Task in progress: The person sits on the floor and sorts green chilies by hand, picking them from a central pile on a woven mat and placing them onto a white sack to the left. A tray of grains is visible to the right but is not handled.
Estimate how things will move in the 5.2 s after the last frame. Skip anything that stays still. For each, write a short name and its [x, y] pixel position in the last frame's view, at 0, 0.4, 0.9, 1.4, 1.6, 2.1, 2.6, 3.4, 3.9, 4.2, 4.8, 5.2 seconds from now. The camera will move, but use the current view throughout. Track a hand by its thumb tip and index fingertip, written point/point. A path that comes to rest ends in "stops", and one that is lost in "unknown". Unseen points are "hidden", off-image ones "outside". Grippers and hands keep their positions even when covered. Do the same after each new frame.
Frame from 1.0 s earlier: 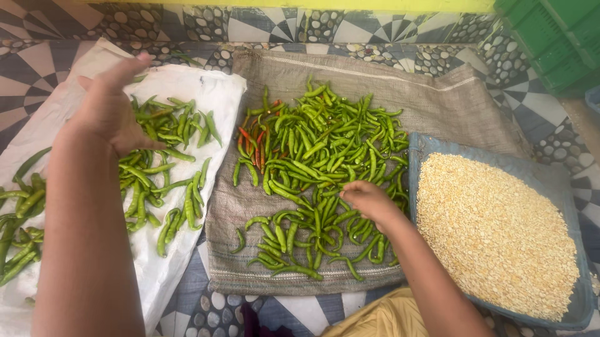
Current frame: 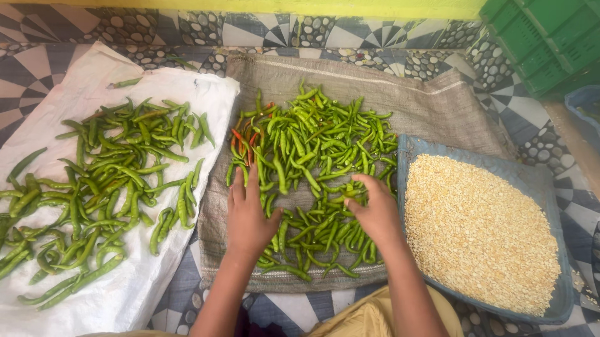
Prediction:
bunch of green chilies: [309, 229] [303, 212] [294, 193] [294, 193] [294, 193] [301, 196] [297, 189] [301, 196] [303, 209] [303, 209] [303, 209] [304, 262]
left hand: [282, 213]/[253, 164] [289, 241]/[277, 200] [268, 238]/[261, 226] [287, 271]/[274, 258] [287, 270]/[279, 269] [272, 203]/[271, 185] [278, 207]/[276, 191] [271, 185]/[270, 169] [264, 197]/[260, 192] [263, 200]/[251, 197] [262, 207]/[253, 212] [283, 276]/[268, 243]
right hand: [346, 205]/[355, 177] [311, 227]/[328, 184] [305, 255]/[337, 268] [315, 226]/[309, 219] [294, 244]/[289, 237] [347, 181]/[341, 180] [311, 198]/[317, 192] [324, 195]/[332, 183] [356, 194]/[357, 176] [343, 196]/[336, 193] [373, 218]/[366, 214] [323, 249]/[331, 234]

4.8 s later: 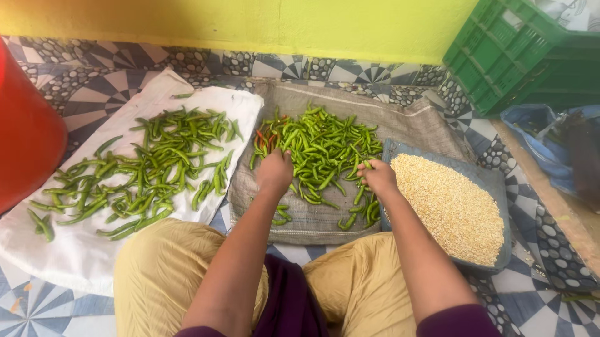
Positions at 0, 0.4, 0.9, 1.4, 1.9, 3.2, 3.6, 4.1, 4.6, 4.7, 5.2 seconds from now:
bunch of green chilies: [315, 172] [312, 212] [316, 169] [315, 165] [310, 166] [312, 165] [312, 165] [314, 166] [316, 147] stops
long green chili: hidden hidden hidden hidden [309, 143] [245, 135] [233, 127] stops
light green chili: hidden hidden hidden hidden hidden hidden hidden [307, 159] [292, 144] stops
left hand: [289, 152]/[282, 160] [298, 209]/[289, 187] [304, 160]/[300, 146] [290, 149]/[292, 149] [302, 150]/[307, 152] [235, 123]/[209, 132] [276, 131]/[267, 128] [302, 161]/[303, 154] [288, 145]/[289, 130] [288, 142]/[290, 128] [301, 144]/[305, 147]
right hand: [363, 174]/[358, 172] [326, 203]/[333, 195] [327, 166]/[331, 160] [345, 153]/[339, 155] [317, 150]/[316, 145] [348, 153]/[346, 152] [334, 166]/[337, 166] [326, 155]/[326, 155] [379, 138]/[370, 145] [378, 149]/[370, 153] [335, 141]/[336, 133]

